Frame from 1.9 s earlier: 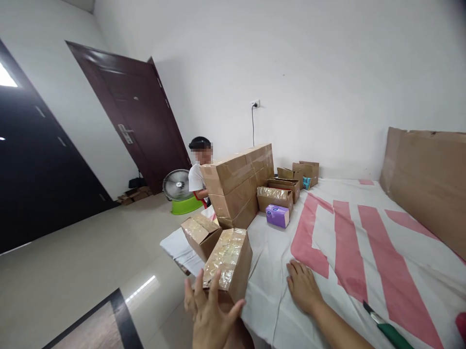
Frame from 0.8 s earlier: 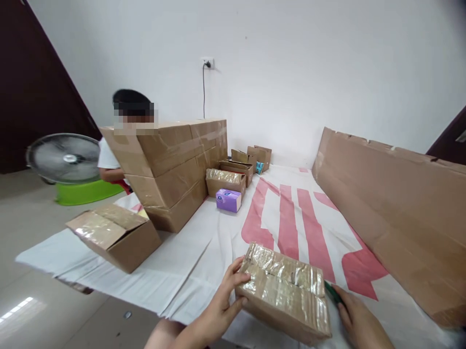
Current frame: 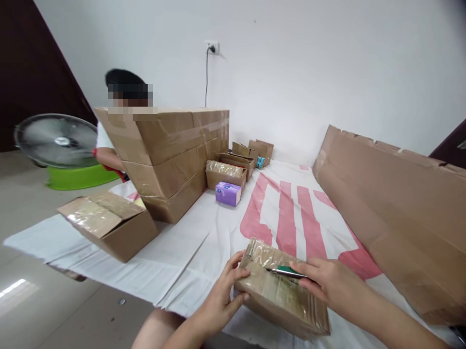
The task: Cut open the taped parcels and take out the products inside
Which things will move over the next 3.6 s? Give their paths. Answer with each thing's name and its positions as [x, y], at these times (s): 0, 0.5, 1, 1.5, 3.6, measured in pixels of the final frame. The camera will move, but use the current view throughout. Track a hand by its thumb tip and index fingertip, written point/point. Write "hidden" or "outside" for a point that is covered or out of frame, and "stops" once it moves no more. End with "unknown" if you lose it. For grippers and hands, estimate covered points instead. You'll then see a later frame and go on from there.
green utility knife: [288, 272] [332, 287] [351, 264] [332, 304] hidden
left hand: [245, 291]/[249, 273] [244, 290]/[248, 271] [247, 285]/[245, 258] [246, 285]/[246, 256] [240, 306]/[241, 308]
right hand: [301, 279]/[287, 267] [341, 291]/[331, 278] [358, 277]/[348, 258] [327, 305]/[320, 288] [340, 299]/[331, 276]

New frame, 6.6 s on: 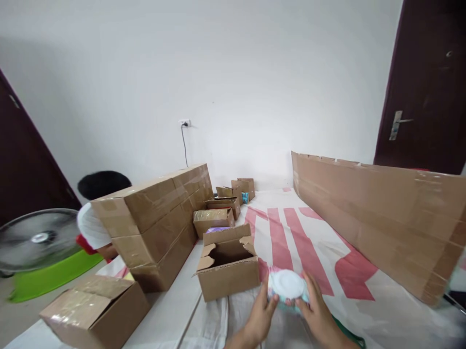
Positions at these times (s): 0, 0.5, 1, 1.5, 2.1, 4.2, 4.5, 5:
pink and blue wet wipes pack: [287, 287] [276, 294] [235, 305] [237, 297] stops
left hand: [276, 292]/[271, 270] [267, 308]/[255, 283] [218, 324]/[208, 304] [207, 254]/[209, 256] [211, 256]/[211, 260] unknown
right hand: [300, 296]/[300, 274] [294, 304]/[288, 271] [257, 315]/[259, 282] [259, 315]/[259, 287] [253, 298]/[258, 275] [235, 259]/[232, 260] [251, 257]/[248, 260] [267, 265]/[267, 270]

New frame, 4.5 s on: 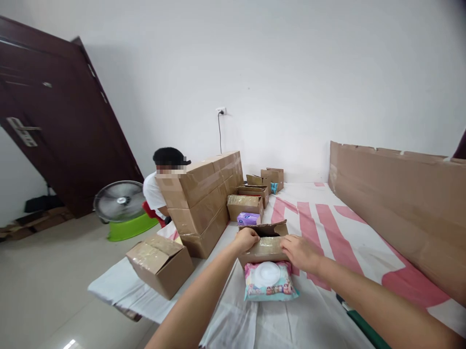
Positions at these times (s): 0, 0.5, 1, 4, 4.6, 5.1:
taped cardboard box: [264, 245] [265, 246] [267, 247] [272, 248] stops
green utility knife: [358, 320] [358, 320] [348, 303] [273, 234] [267, 234] [284, 218]
right hand: [285, 248]/[282, 250] [302, 260]/[302, 264] [357, 310]/[341, 297] [279, 237]/[276, 233] [276, 233]/[274, 232] [291, 225]/[289, 222]

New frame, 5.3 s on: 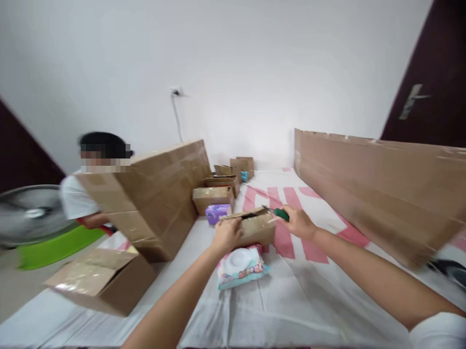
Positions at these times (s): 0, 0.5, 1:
green utility knife: [280, 213] [345, 334] [353, 330]
left hand: [241, 230]/[243, 221] [284, 296]/[294, 291] outside/[347, 331]
right hand: [281, 219]/[279, 217] [361, 339]/[349, 332] [352, 337]/[351, 325]

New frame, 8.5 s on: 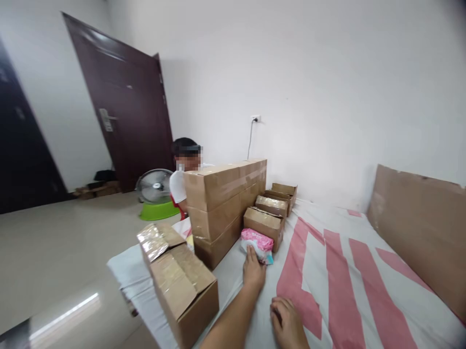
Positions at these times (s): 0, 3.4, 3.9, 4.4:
taped cardboard box: [186, 289] outside outside outside
left hand: [262, 264]/[251, 247] outside/[273, 323] outside outside/[284, 322]

